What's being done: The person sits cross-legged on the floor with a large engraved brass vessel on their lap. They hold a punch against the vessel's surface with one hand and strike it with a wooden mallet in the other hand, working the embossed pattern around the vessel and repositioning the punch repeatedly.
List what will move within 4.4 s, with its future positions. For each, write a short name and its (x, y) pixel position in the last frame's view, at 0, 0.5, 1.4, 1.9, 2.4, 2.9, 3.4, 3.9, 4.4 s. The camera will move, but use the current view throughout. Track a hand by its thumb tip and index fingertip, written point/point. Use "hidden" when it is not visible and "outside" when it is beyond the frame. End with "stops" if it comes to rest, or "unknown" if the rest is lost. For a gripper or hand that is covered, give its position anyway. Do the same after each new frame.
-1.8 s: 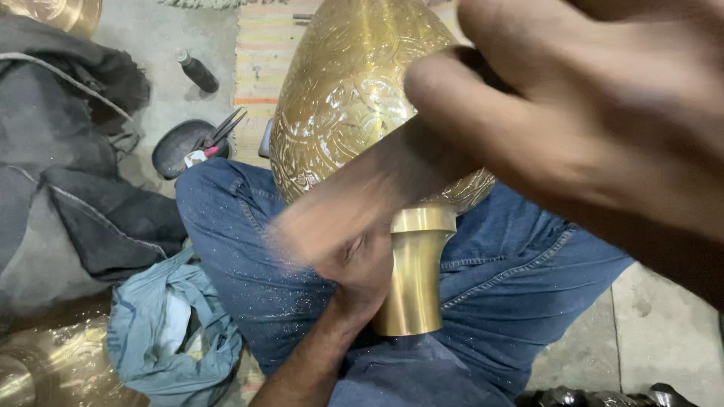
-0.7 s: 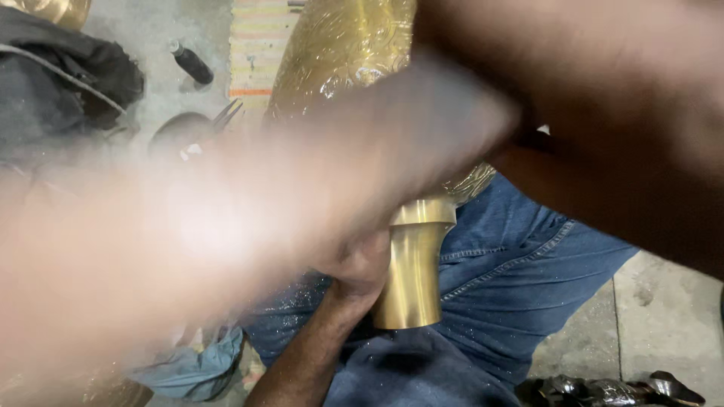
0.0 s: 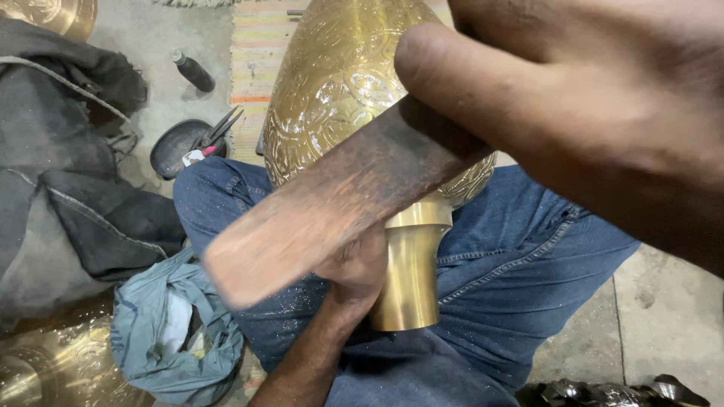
wooden mallet stick: (402, 153) (416, 152) (383, 158) (372, 207) (410, 163) (409, 170) (409, 175) (418, 167) (394, 196)
metal punch: hidden (344, 240) (344, 244) (343, 245) (342, 246) (338, 257) (338, 257) (347, 248) hidden
left hand: (384, 211)/(369, 201) (375, 199)/(359, 189) (375, 198)/(358, 193) (392, 215)/(387, 204) (362, 205)/(355, 198) (378, 207)/(368, 199) (380, 206)/(368, 198) (376, 203)/(362, 194) (380, 208)/(369, 201)
right hand: (449, 137)/(446, 79) (439, 125)/(441, 65) (467, 135)/(468, 88) (414, 177)/(386, 96) (470, 151)/(468, 101) (457, 160)/(460, 107) (464, 153)/(477, 105) (460, 151)/(459, 95) (450, 162)/(444, 108)

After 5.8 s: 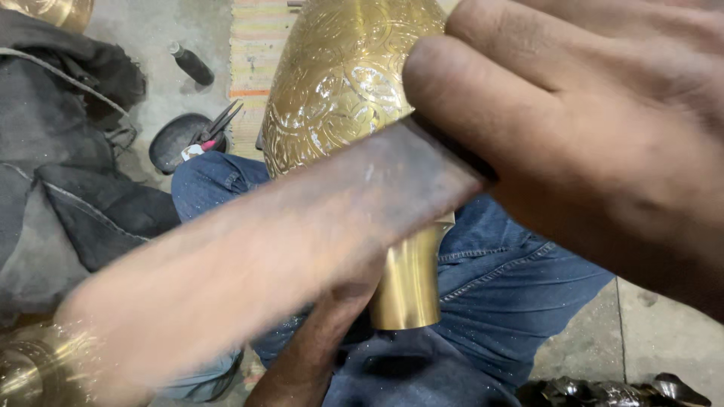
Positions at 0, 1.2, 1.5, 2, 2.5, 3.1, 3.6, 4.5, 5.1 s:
wooden mallet stick: (390, 187) (406, 187) (405, 194) (417, 189) (440, 179) (432, 179) (438, 183) (450, 172) (454, 200)
left hand: (381, 206)/(373, 197) (377, 209)/(373, 200) (379, 210)/(373, 202) (381, 210)/(375, 202) (386, 213)/(378, 204) (386, 210)/(383, 204) (384, 212)/(382, 204) (388, 208)/(383, 195) (407, 223)/(398, 185)
right hand: (458, 164)/(468, 100) (473, 146)/(479, 100) (475, 149)/(481, 108) (471, 151)/(478, 105) (480, 153)/(467, 115) (463, 114)/(470, 77) (469, 131)/(483, 84) (502, 139)/(499, 111) (501, 171)/(495, 123)

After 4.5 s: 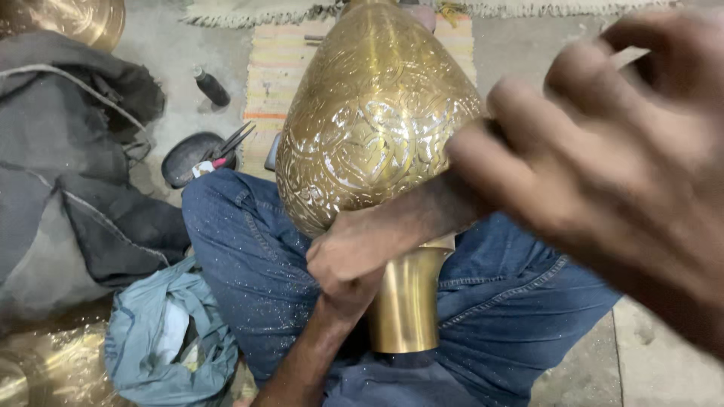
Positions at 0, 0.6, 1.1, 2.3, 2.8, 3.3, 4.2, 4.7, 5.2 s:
wooden mallet stick: (452, 201) (456, 228) (514, 177) (514, 137) (538, 141) (542, 137) (519, 137) (546, 124) (544, 124)
left hand: (391, 232)/(387, 219) (408, 248)/(402, 211) (394, 248)/(377, 207) (425, 178)/(438, 151) (431, 182)/(446, 151) (438, 185)/(458, 149) (432, 183)/(439, 159) (434, 181)/(447, 146) (435, 179)/(451, 143)
right hand: (502, 173)/(499, 149) (501, 203)/(496, 159) (481, 174)/(475, 161) (524, 162)/(544, 124) (564, 142)/(584, 124) (546, 152)/(575, 132) (542, 154)/(568, 137) (539, 147)/(561, 130) (551, 146)/(573, 133)

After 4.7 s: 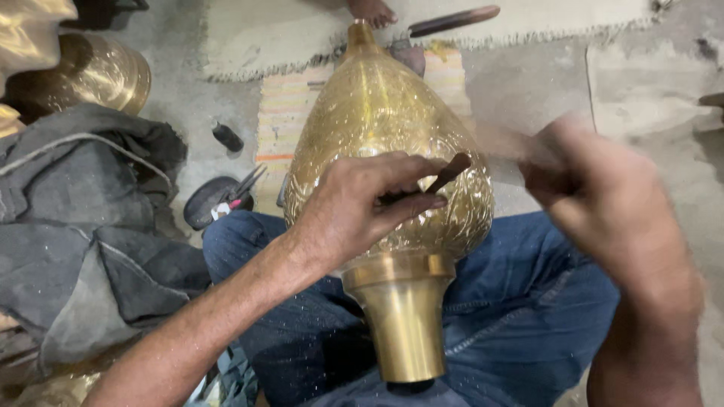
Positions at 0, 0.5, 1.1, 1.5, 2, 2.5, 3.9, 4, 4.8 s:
wooden mallet stick: (532, 150) (530, 151) (560, 140) (514, 155) (517, 165) (515, 160) (512, 177) (521, 186) (573, 210)
metal punch: (441, 180) (442, 180) (442, 185) (440, 186) (435, 189) (441, 185) (435, 214) (434, 212) (445, 221)
left hand: (430, 211)/(440, 178) (431, 209)/(443, 175) (433, 214)/(443, 182) (433, 212)/(444, 182) (431, 211)/(440, 183) (434, 214)/(446, 185) (413, 239)/(428, 207) (418, 237)/(434, 203) (425, 247)/(444, 209)
right hand: (529, 172)/(546, 156) (539, 171)/(558, 157) (530, 168)/(557, 150) (536, 164)/(560, 146) (543, 165)/(562, 144) (539, 170)/(558, 153) (522, 199)/(542, 162) (519, 204)/(548, 169) (550, 203)/(564, 197)

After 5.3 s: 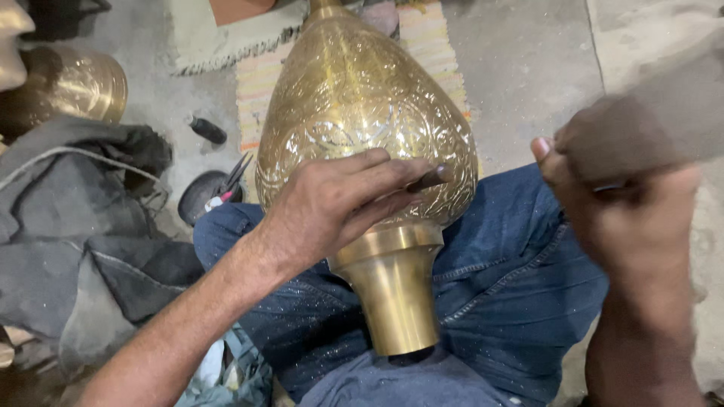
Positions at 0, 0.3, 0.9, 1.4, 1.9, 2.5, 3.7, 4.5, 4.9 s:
wooden mallet stick: (639, 130) (642, 135) (641, 120) (588, 153) (549, 136) (543, 126) (574, 123) (511, 138) (551, 121)
metal punch: (424, 181) (424, 177) (428, 180) (428, 180) (430, 178) (428, 165) (428, 163) (423, 170) (430, 163)
left hand: (408, 210)/(416, 173) (409, 206)/(424, 170) (409, 209)/(426, 170) (413, 206)/(429, 166) (410, 203)/(431, 169) (416, 195)/(431, 158) (415, 193)/(425, 161) (419, 191)/(430, 157) (421, 192)/(437, 155)
right hand: (538, 159)/(557, 144) (539, 156)/(559, 137) (543, 155)/(558, 141) (540, 160)/(554, 147) (555, 157)/(559, 142) (526, 146)/(555, 100) (525, 150)/(549, 124) (530, 145)/(551, 115) (531, 142)/(549, 126)

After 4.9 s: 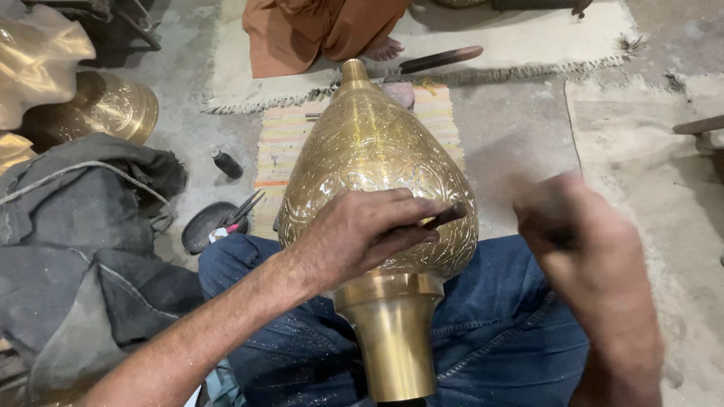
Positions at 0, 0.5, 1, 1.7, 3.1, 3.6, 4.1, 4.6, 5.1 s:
wooden mallet stick: (543, 198) (501, 208) (501, 204) (593, 165) (531, 193) (555, 188) (574, 172) (509, 192) (486, 191)
metal punch: (439, 219) (434, 226) (436, 221) (440, 214) (437, 212) (436, 211) (445, 208) (434, 215) (359, 226)
left hand: (429, 245)/(445, 213) (432, 246)/(435, 223) (427, 246)/(432, 222) (428, 239)/(443, 205) (419, 235)/(434, 208) (422, 240)/(434, 209) (435, 236)/(447, 201) (424, 234)/(438, 208) (378, 238)/(368, 216)
right hand: (525, 214)/(541, 202) (522, 219)/(539, 204) (525, 215)/(538, 202) (518, 201)/(543, 189) (521, 207)/(545, 197) (518, 197)/(534, 190) (524, 189)/(540, 186) (513, 203)/(541, 189) (502, 221)/(514, 198)

